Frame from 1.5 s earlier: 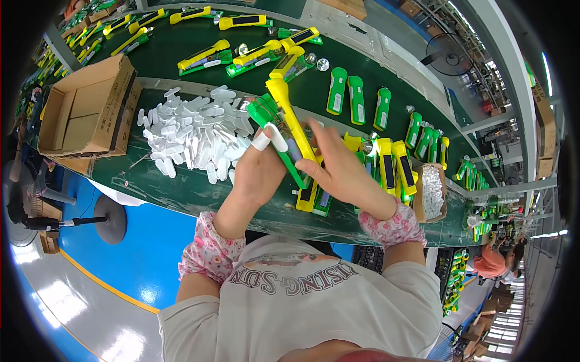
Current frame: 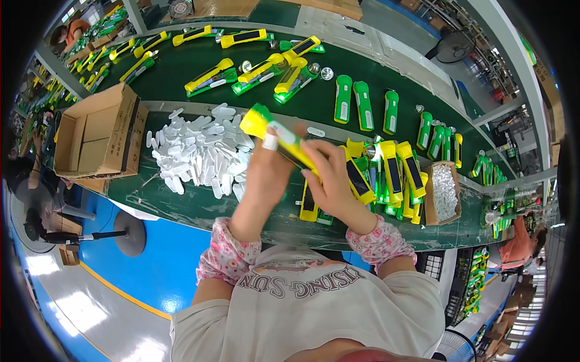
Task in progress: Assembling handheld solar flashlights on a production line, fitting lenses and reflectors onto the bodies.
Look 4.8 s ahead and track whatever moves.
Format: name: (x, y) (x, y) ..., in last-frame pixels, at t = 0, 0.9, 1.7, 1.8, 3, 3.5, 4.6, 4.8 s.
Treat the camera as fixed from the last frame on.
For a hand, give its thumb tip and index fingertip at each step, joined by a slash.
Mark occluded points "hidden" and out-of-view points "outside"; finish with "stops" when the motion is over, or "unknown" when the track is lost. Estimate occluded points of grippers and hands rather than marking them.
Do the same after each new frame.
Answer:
green and yellow solar flashlight: (281, 140) (354, 133) (326, 162) (324, 162) (373, 138) (406, 103) (410, 136) (410, 136)
green and yellow solar flashlight: (294, 79) (294, 79) (294, 79) (294, 79) (294, 79) (305, 75) (237, 130) (263, 146)
white oval plastic lens: hidden hidden hidden hidden hidden hidden (284, 154) (290, 144)
left hand: (271, 130)/(282, 123) (248, 127)/(270, 127) (315, 168)/(312, 147) (318, 171)/(312, 147) (355, 128)/(364, 130) (337, 89)/(317, 76) (228, 138)/(247, 132) (240, 135)/(270, 133)
right hand: (307, 171)/(304, 143) (435, 195)/(437, 192) (328, 167)/(328, 160) (325, 167)/(330, 157) (346, 182)/(367, 131) (401, 124)/(411, 103) (283, 163)/(285, 154) (295, 148)/(286, 138)

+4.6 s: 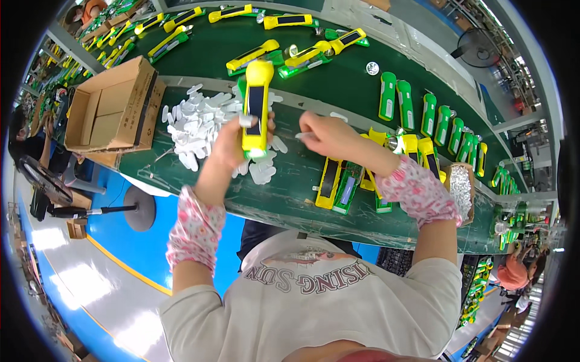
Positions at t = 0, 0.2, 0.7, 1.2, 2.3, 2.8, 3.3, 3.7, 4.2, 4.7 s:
green and yellow solar flashlight: (256, 109) (282, 125) (320, 120) (312, 116) (304, 115) (306, 117) (289, 117) (288, 105) (349, 125) (362, 124)
white oval plastic lens: (305, 136) (314, 125) (323, 117) (321, 125) hidden hidden hidden hidden hidden hidden
left hand: (249, 114)/(269, 109) (262, 112)/(292, 112) (301, 114)/(328, 106) (311, 126)/(318, 101) (288, 102)/(297, 97) (299, 102)/(305, 100) (305, 111)/(308, 114) (286, 90)/(299, 97) (341, 111)/(349, 108) (360, 132)/(355, 106)
right hand: (304, 144)/(306, 135) (318, 129)/(310, 118) (339, 116)/(337, 110) (330, 129)/(325, 110) (333, 127)/(325, 109) (324, 147)/(318, 116) (462, 171)/(462, 163) (454, 192)/(453, 192) (438, 151)/(436, 143) (370, 125)/(375, 118)

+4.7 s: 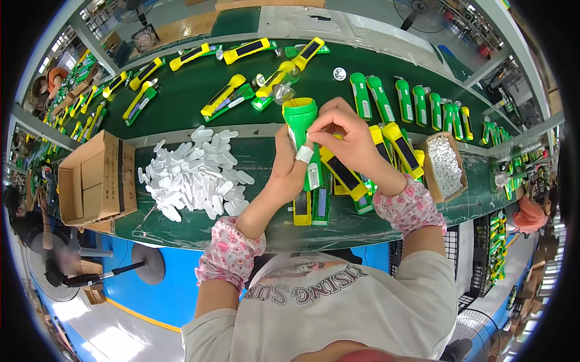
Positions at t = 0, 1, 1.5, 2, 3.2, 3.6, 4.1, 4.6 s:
green and yellow solar flashlight: (304, 140) (320, 78) (330, 94) stops
green and yellow solar flashlight: (307, 52) (312, 49) (207, 126) (207, 160) (256, 161) (257, 162) (259, 165) (260, 170)
white oval plastic lens: hidden hidden hidden (249, 173) (254, 162) hidden hidden hidden
left hand: (308, 147)/(298, 123) (329, 82)/(314, 77) (187, 124)/(203, 116) (184, 164)/(201, 146) (241, 158)/(256, 142) (234, 156)/(248, 150) (249, 159)/(257, 151) (248, 157)/(257, 151)
right hand: (313, 138)/(315, 130) (326, 57)/(325, 43) (251, 143)/(248, 127) (253, 177)/(253, 166) (276, 173)/(273, 130) (292, 172)/(281, 155) (284, 188)/(272, 159) (285, 199)/(272, 169)

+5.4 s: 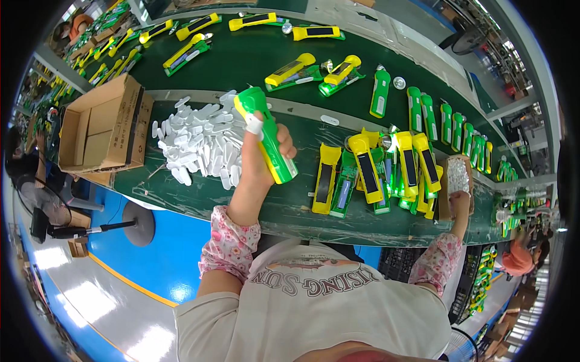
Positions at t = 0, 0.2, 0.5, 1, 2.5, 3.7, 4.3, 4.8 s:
green and yellow solar flashlight: (266, 136) (296, 124) (367, 140) (352, 156) (392, 88) (372, 103) stops
green and yellow solar flashlight: (342, 75) (342, 75) (342, 75) (342, 75) (371, 75) (233, 124) (300, 152) (303, 147)
white oval plastic lens: hidden hidden hidden hidden hidden (279, 111) (306, 143) (308, 147)
left hand: (264, 119)/(278, 120) (250, 109)/(278, 109) (295, 127)/(312, 125) (339, 161)/(332, 132) (358, 91)/(349, 72) (213, 114)/(242, 108) (287, 134)/(314, 114) (304, 145)/(305, 118)
right hand: (452, 202)/(453, 199) (459, 197)/(463, 196) (453, 171)/(455, 169) (351, 154)/(353, 150) (377, 98)/(395, 85) (280, 118)/(280, 109) (307, 136)/(299, 122) (308, 146)/(311, 123)

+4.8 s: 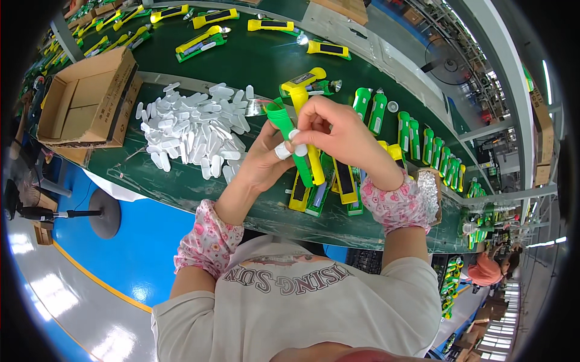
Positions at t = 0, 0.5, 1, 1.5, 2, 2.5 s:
green and yellow solar flashlight: (299, 140) (289, 128) (285, 128) (283, 127) (282, 120) (282, 119)
white oval plastic lens: (298, 143) (286, 140) hidden hidden hidden hidden
left hand: (293, 142)/(294, 118) (273, 119)/(284, 115) (265, 120)/(276, 114) (269, 117)/(276, 114) (275, 113)/(276, 108) (273, 113)/(278, 110)
right hand: (298, 142)/(303, 122) (308, 152)/(311, 125) (312, 143)/(306, 127) (307, 143)/(301, 129) (305, 138)/(301, 120) (304, 129)/(299, 116)

